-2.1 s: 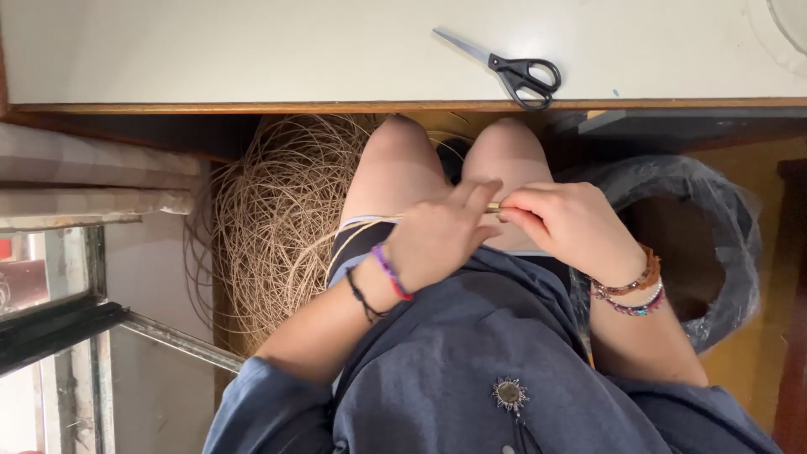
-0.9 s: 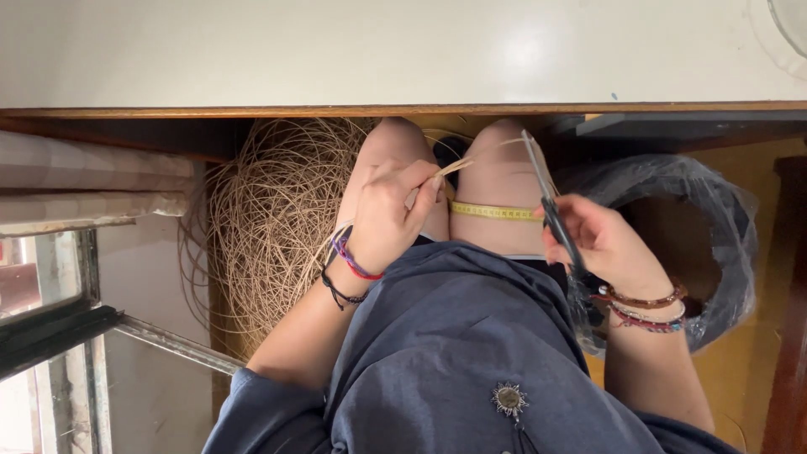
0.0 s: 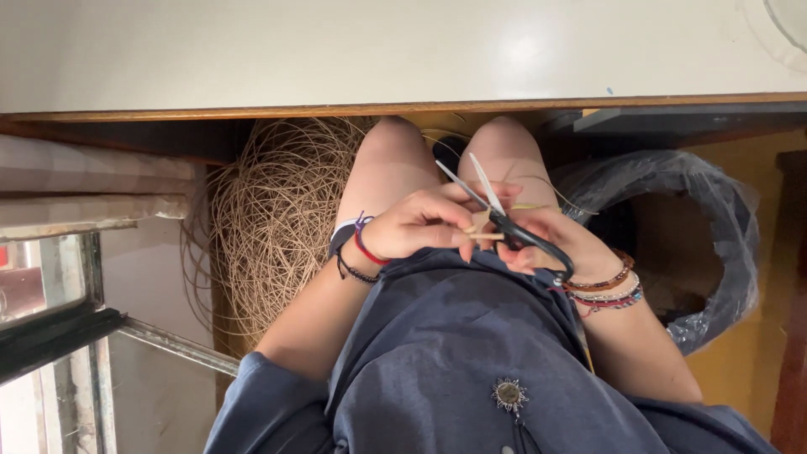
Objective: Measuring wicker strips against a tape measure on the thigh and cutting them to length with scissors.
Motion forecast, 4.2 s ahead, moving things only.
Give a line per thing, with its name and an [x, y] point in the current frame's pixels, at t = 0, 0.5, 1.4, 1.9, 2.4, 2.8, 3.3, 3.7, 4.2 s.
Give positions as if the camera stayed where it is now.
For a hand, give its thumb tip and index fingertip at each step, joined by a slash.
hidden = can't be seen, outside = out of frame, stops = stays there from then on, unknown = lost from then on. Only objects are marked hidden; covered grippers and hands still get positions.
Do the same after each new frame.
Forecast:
black-handled scissors: [504, 224] [504, 97] [478, 72] stops
bunch of wicker strips: [472, 232] [438, 173] [434, 129] [454, 137] [431, 159] [459, 195] [484, 164] [478, 151] [487, 167]
left hand: [466, 233]/[468, 252] [435, 183]/[447, 195] [437, 139]/[454, 130] [459, 149]/[476, 133] [412, 138]/[421, 131] [499, 259]/[487, 263] [403, 182]/[409, 174] [399, 173]/[385, 172] [407, 189]/[405, 191]
right hand: [509, 262]/[508, 255] [525, 131]/[522, 87] [474, 158]/[457, 159] [450, 177]/[453, 203] [480, 185]/[474, 193] [520, 198]/[508, 196] [570, 174]/[571, 180] [580, 160]/[583, 163] [568, 174]/[567, 178]

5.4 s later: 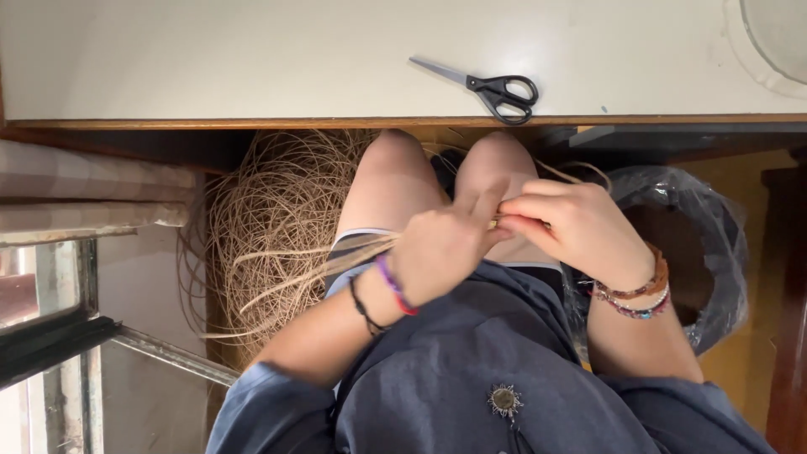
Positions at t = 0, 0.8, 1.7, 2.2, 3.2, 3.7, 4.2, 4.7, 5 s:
black-handled scissors: [483, 86] [483, 86] [483, 86] [483, 86] [483, 86] [483, 86] [483, 86] [482, 108] [525, 177]
bunch of wicker strips: [489, 219] [481, 199] [458, 181] [459, 196] [458, 219] [463, 209] [461, 186] [426, 165] [425, 166]
left hand: [513, 236]/[504, 180] [451, 218]/[450, 220] [371, 202]/[359, 202] [391, 206]/[368, 216] [483, 237]/[458, 185] [426, 222]/[415, 218] [458, 192]/[449, 194] [417, 175]/[419, 193] [418, 174]/[423, 189]
right hand: [507, 221]/[503, 219] [540, 204]/[535, 197] [563, 202]/[563, 196] [554, 204]/[550, 198] [470, 222]/[476, 224] [515, 207]/[521, 210] [497, 140]/[498, 140] [513, 125]/[497, 104] [521, 207]/[518, 164]

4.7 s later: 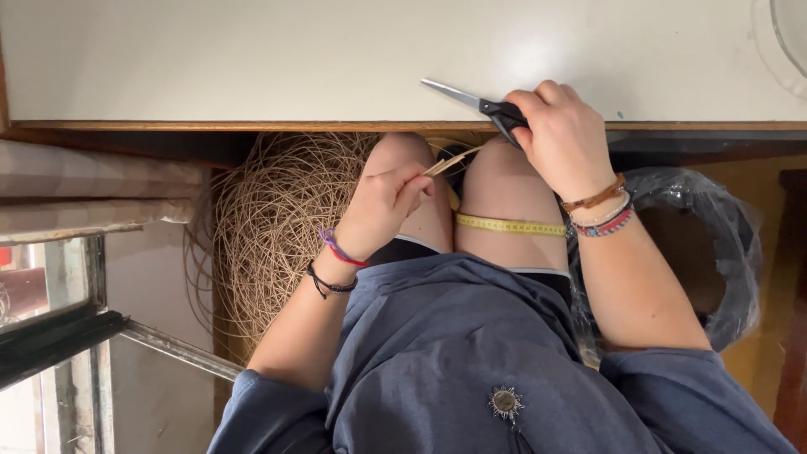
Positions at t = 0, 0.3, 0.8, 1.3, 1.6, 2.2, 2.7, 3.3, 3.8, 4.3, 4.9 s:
black-handled scissors: [494, 110] [539, 187] [509, 221] [511, 237] [517, 185] [512, 88] stops
bunch of wicker strips: [435, 169] [433, 170] [472, 208] [482, 237] [448, 178] [465, 184] [459, 149] [456, 153] [482, 187] [486, 188] [481, 198]
left hand: [425, 179]/[427, 198] [426, 178]/[431, 193] [465, 211]/[464, 223] [482, 244]/[480, 264] [440, 194]/[450, 207] [456, 199]/[467, 215] [457, 161]/[475, 165] [458, 163]/[475, 170] [480, 196]/[491, 204] [484, 198]/[498, 204] [484, 194]/[498, 207]
right hand: [526, 126]/[511, 104] [532, 214]/[530, 170] [498, 260]/[491, 236] [510, 269]/[496, 248] [500, 229]/[502, 190] [531, 102]/[526, 77] [504, 190]/[504, 196] [497, 184]/[495, 186] [500, 170]/[493, 159] [496, 180]/[492, 157] [499, 177]/[489, 164]

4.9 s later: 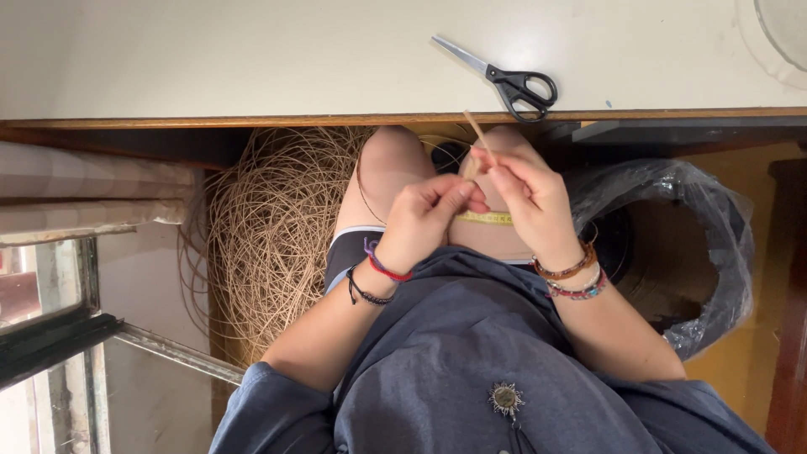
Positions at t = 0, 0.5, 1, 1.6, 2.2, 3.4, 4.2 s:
bunch of wicker strips: [473, 187] [452, 147] [469, 161] [448, 165] [506, 216] [475, 171] [468, 169]
left hand: [476, 182]/[490, 195] [452, 157]/[472, 151] [472, 173]/[491, 177] [400, 153]/[414, 151] [500, 208]/[501, 194] [361, 182]/[362, 184] [330, 185]/[327, 192]
right hand: [490, 164]/[479, 152] [466, 198]/[470, 187] [474, 188]/[458, 186] [541, 194]/[554, 204] [517, 211]/[533, 221] [615, 177]/[602, 180] [611, 179]/[599, 170]

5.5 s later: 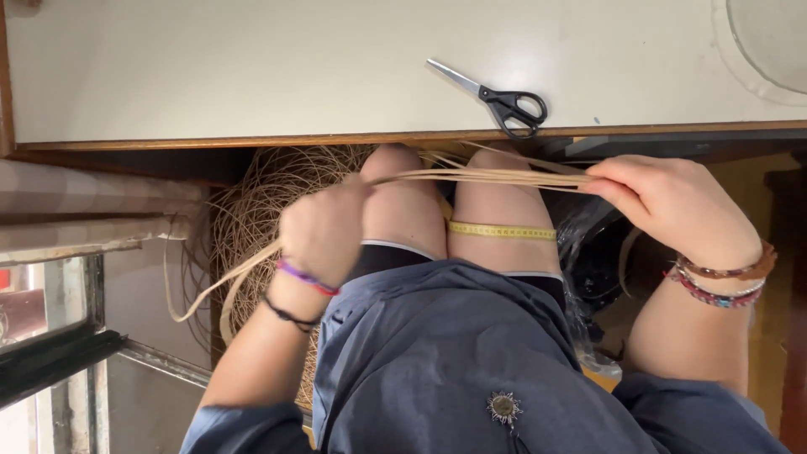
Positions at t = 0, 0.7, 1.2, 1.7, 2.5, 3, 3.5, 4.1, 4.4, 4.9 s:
black-handled scissors: [494, 100] [494, 100] [494, 100] [494, 100] [494, 100] [494, 100] [492, 99] [531, 213] [486, 205] [502, 221]
bunch of wicker strips: [473, 178] [456, 181] [465, 211] [460, 218] [469, 231] [457, 206] [443, 186] [408, 165] [437, 186] [469, 231]
left hand: [362, 192]/[361, 196] [356, 199]/[354, 179] [445, 230]/[461, 185] [450, 252]/[452, 162] [482, 240]/[471, 198] [476, 233]/[469, 155] [433, 202]/[424, 206] [394, 182]/[400, 182] [431, 198]/[438, 188] [461, 233]/[458, 250]
right hand: [593, 190]/[585, 178] [572, 190]/[564, 175] [494, 218]/[491, 205] [481, 221]/[482, 215] [469, 229]/[486, 229] [473, 209]/[481, 205] [521, 117]/[519, 82] [519, 231]/[502, 186] [479, 235]/[481, 234] [504, 251]/[508, 250]

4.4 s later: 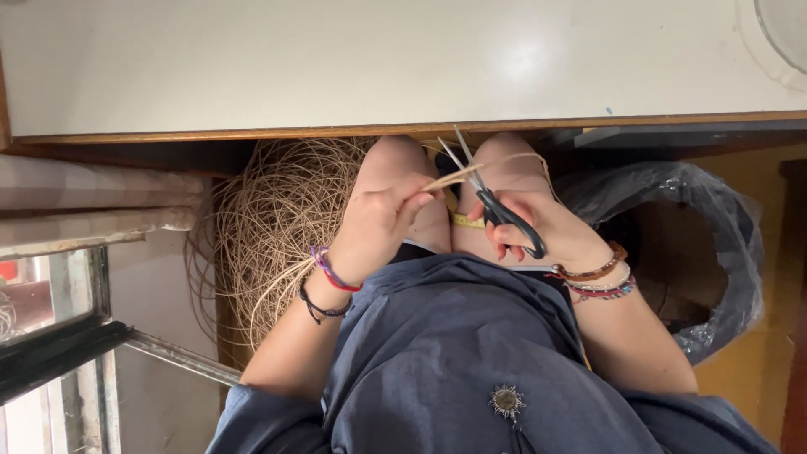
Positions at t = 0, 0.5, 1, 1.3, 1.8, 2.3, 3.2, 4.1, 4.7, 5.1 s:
black-handled scissors: [492, 204] [508, 222] [520, 170] [529, 84] stops
bunch of wicker strips: [441, 183] [474, 232] [456, 178] [460, 178] [440, 169] hidden hidden hidden hidden hidden
yellow tape measure: [469, 221] [469, 221] [469, 221] [469, 221] [469, 221] [469, 221] [498, 269] [378, 356] [396, 308] [426, 341]
left hand: [434, 195]/[442, 185] [466, 234]/[462, 250] [446, 192]/[446, 211] [448, 195]/[475, 172] [436, 181]/[432, 202] [471, 217]/[465, 216] [442, 215]/[435, 222] [436, 239]/[437, 240] [352, 228]/[338, 182] [432, 253]/[433, 248]
right hand: [484, 235]/[486, 232] [510, 252]/[514, 250] [509, 209]/[511, 157] [553, 101]/[554, 84] [492, 169]/[491, 163] [522, 213]/[514, 217] [545, 227]/[541, 231] [470, 251]/[470, 266] [506, 267]/[497, 272] [510, 261]/[505, 267]

